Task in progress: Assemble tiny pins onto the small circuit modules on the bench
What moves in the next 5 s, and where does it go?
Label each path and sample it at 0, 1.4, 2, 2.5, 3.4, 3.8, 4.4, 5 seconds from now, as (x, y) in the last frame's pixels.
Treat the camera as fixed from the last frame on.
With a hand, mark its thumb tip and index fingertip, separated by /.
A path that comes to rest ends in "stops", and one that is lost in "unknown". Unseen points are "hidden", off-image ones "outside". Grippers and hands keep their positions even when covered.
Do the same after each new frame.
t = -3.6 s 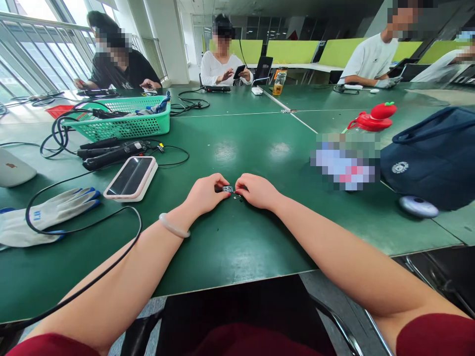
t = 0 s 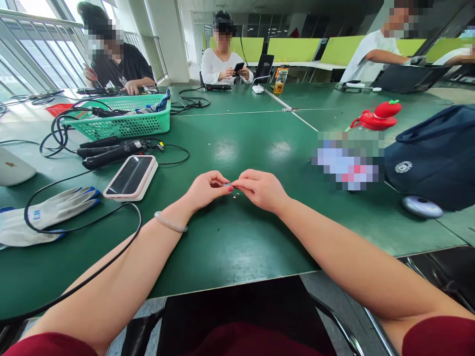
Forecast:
left hand: (235, 189)/(226, 185) (237, 197)/(228, 189) (234, 193)/(230, 184) (237, 188)/(238, 180) (236, 189)/(239, 181) (186, 174)/(190, 168) (172, 175)/(175, 171) (179, 170)/(180, 169)
right hand: (237, 185)/(230, 187) (235, 187)/(233, 190) (233, 189)/(233, 186) (230, 190)/(234, 189) (228, 192)/(237, 193) (235, 183)/(245, 187) (240, 179)/(246, 187) (242, 185)/(242, 189)

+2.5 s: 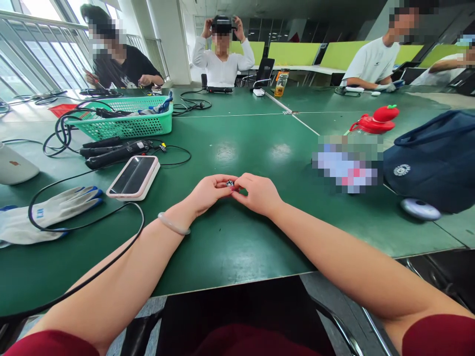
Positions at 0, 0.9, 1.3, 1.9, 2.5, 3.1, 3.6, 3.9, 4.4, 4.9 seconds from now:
small blue circuit module: hidden hidden hidden hidden hidden (226, 185) (225, 180) (225, 179) (233, 181) (235, 181)
left hand: (239, 189)/(240, 181) (238, 190)/(241, 182) (188, 174)/(191, 169) (174, 175)/(177, 172) (182, 171)/(182, 170) (232, 185)/(232, 191) (228, 181)/(233, 182) (226, 180)/(232, 175) (234, 188)/(239, 177) (236, 188)/(239, 174)
right hand: (232, 190)/(235, 190) (229, 192)/(238, 194) (236, 184)/(246, 188) (241, 180)/(247, 188) (243, 186)/(243, 190) (239, 195)/(238, 190) (237, 193)/(239, 193) (238, 187)/(242, 187) (237, 183)/(240, 183) (238, 182)/(240, 182)

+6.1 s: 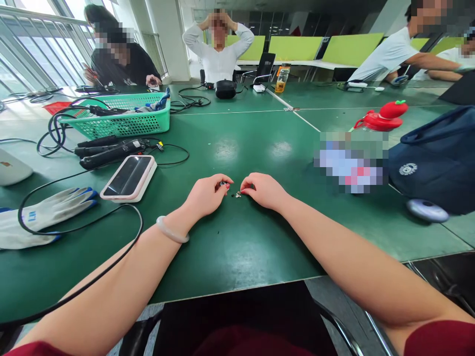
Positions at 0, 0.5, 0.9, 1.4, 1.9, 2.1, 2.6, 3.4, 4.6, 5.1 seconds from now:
left hand: (227, 186)/(232, 185) (225, 185)/(233, 180) (226, 188)/(229, 183) (230, 192)/(232, 185) (230, 192)/(232, 184) (227, 192)/(230, 184) (229, 193)/(231, 186) (232, 194)/(231, 187) (236, 185)/(234, 181) (235, 185)/(232, 179)
right hand: (242, 190)/(242, 193) (247, 183)/(246, 188) (238, 192)/(241, 195) (238, 185)/(235, 189) (237, 188)/(235, 191) (236, 197)/(237, 198) (240, 195)/(240, 199) (238, 188)/(235, 191) (234, 180)/(235, 183) (244, 185)/(243, 183)

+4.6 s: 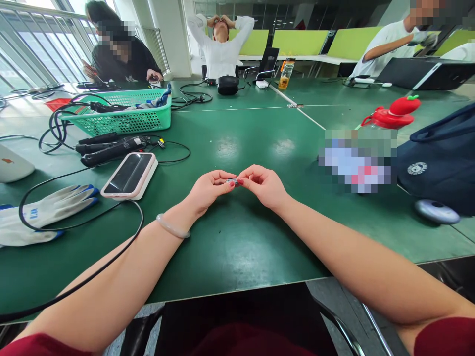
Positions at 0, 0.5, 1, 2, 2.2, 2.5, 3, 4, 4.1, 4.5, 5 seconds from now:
small blue circuit module: (235, 180) (232, 178) (234, 183) (234, 188) (233, 189) (234, 191) (234, 190) (232, 184) (231, 182) (224, 180) hidden
left hand: (238, 183)/(236, 178) (237, 183)/(234, 176) (240, 190)/(236, 180) (240, 196)/(237, 187) (239, 196)/(237, 187) (238, 198)/(236, 189) (239, 198)/(235, 189) (235, 189)/(237, 180) (235, 186)/(237, 178) (228, 184)/(234, 176) (167, 173)/(175, 170)
right hand: (236, 178)/(238, 181) (246, 182)/(246, 180) (243, 186)/(243, 191) (248, 189)/(246, 192) (251, 187)/(248, 188) (252, 182)/(249, 187) (247, 182)/(245, 187) (238, 187)/(237, 185) (237, 187)/(236, 185) (231, 192)/(231, 188) (243, 183)/(238, 181)

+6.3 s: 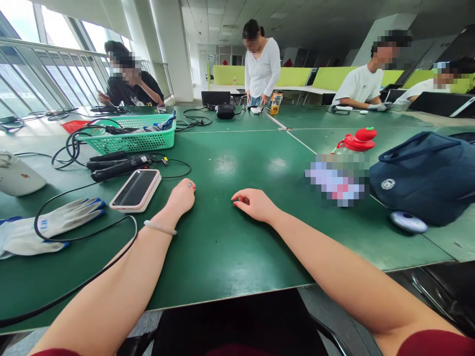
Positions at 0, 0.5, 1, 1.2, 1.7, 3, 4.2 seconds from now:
left hand: (193, 188)/(196, 188) (224, 194)/(228, 195) (222, 196)/(230, 192) (223, 197)/(230, 191) (227, 197)/(231, 189) (229, 200)/(234, 192) (222, 198)/(229, 195)
right hand: (235, 204)/(232, 202) (229, 207)/(229, 204) (234, 199)/(232, 200) (235, 198)/(232, 198) (235, 199)/(233, 192) (233, 197)/(233, 199) (235, 204)/(236, 205)

